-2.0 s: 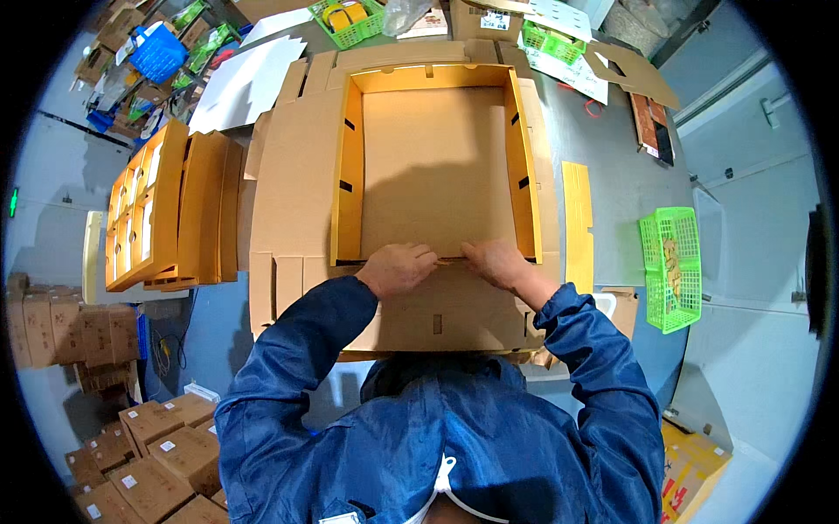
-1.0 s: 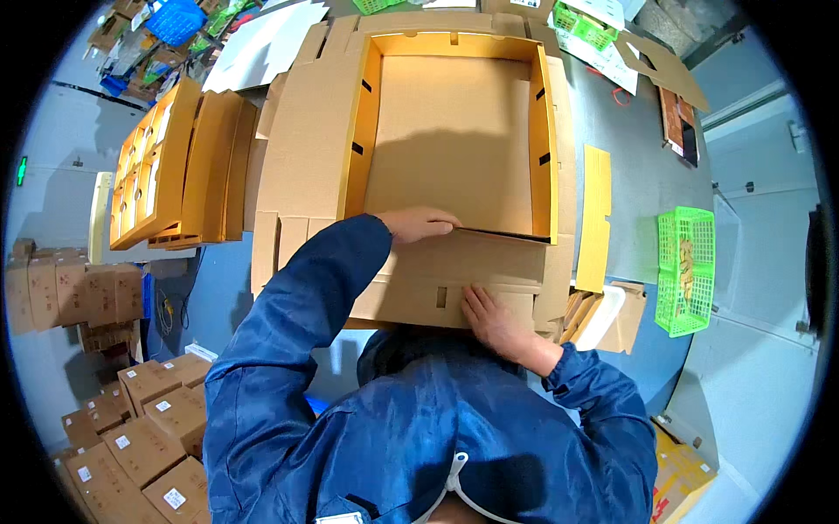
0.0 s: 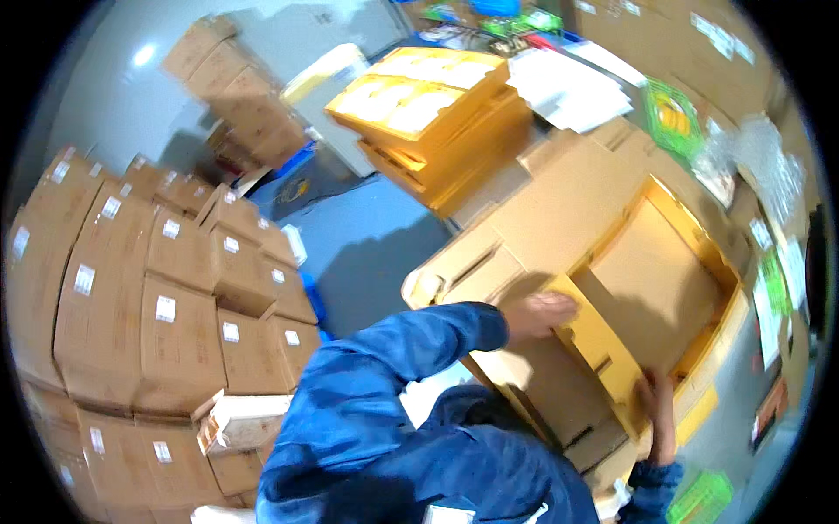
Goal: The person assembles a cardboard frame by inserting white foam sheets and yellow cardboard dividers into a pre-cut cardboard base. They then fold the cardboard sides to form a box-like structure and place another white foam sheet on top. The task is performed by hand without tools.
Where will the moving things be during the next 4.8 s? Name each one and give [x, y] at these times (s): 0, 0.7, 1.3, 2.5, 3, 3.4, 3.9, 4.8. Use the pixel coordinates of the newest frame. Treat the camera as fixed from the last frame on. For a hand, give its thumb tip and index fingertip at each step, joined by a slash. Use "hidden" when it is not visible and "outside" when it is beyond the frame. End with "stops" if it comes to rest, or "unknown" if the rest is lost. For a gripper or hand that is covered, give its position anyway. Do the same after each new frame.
yellow cardboard box tray: [642, 291] [638, 294] [637, 298] [637, 342] [635, 354] [638, 340] [643, 347] [641, 358]
white foam sheet: [566, 86] [566, 86] [566, 86] [566, 86] [566, 86] [553, 86] [568, 74] [635, 278]
left hand: [547, 334]/[572, 315] [540, 321]/[548, 316] [529, 310]/[532, 312] [572, 302]/[575, 287] [541, 144]/[536, 140] [531, 120]/[534, 124] [542, 106]/[544, 106] [502, 247]/[500, 228]
right hand: [639, 383]/[643, 370] [628, 414]/[631, 406] [614, 416]/[615, 417] [617, 318]/[638, 300] [604, 317]/[627, 302] [602, 313]/[624, 298] [606, 318]/[629, 303] [727, 439]/[729, 437]

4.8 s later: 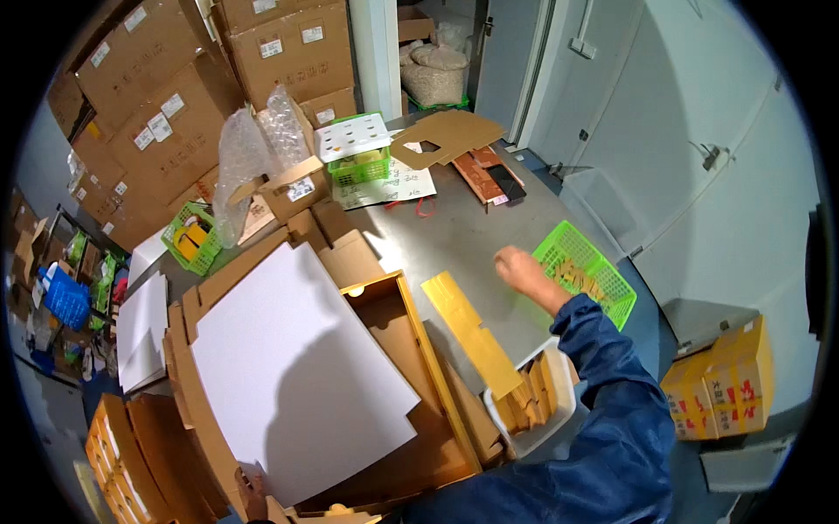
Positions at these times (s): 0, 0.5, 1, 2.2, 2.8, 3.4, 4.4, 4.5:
white foam sheet: [295, 373] [267, 385] [278, 388] [295, 371] [294, 400] [258, 392] [203, 419] [202, 440]
smartphone: [506, 182] [494, 183] [500, 184] [480, 322] [490, 327] stops
left hand: [253, 474]/[239, 466] [253, 492]/[231, 493] [260, 496]/[237, 496] [259, 460]/[235, 460] [214, 476]/[214, 472] outside/[194, 519] unknown
right hand: [496, 265]/[496, 260] [502, 201]/[515, 188] [498, 199]/[512, 193] [483, 342]/[494, 315] [409, 406]/[415, 366] [376, 398]/[377, 353] unknown

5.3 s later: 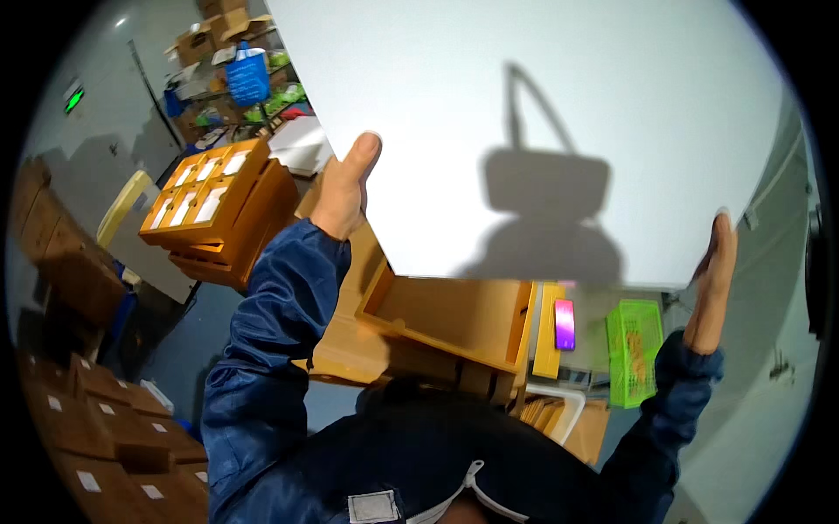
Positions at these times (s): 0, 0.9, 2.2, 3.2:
white foam sheet: [537, 124] [558, 111] [471, 244] [455, 285]
left hand: [367, 128]/[373, 115] [361, 149]/[328, 139] [388, 279]/[382, 287] [403, 205]/[399, 208]
right hand: [713, 208]/[705, 192] [640, 200]/[631, 188] [537, 261]/[550, 254] [511, 211]/[515, 214]

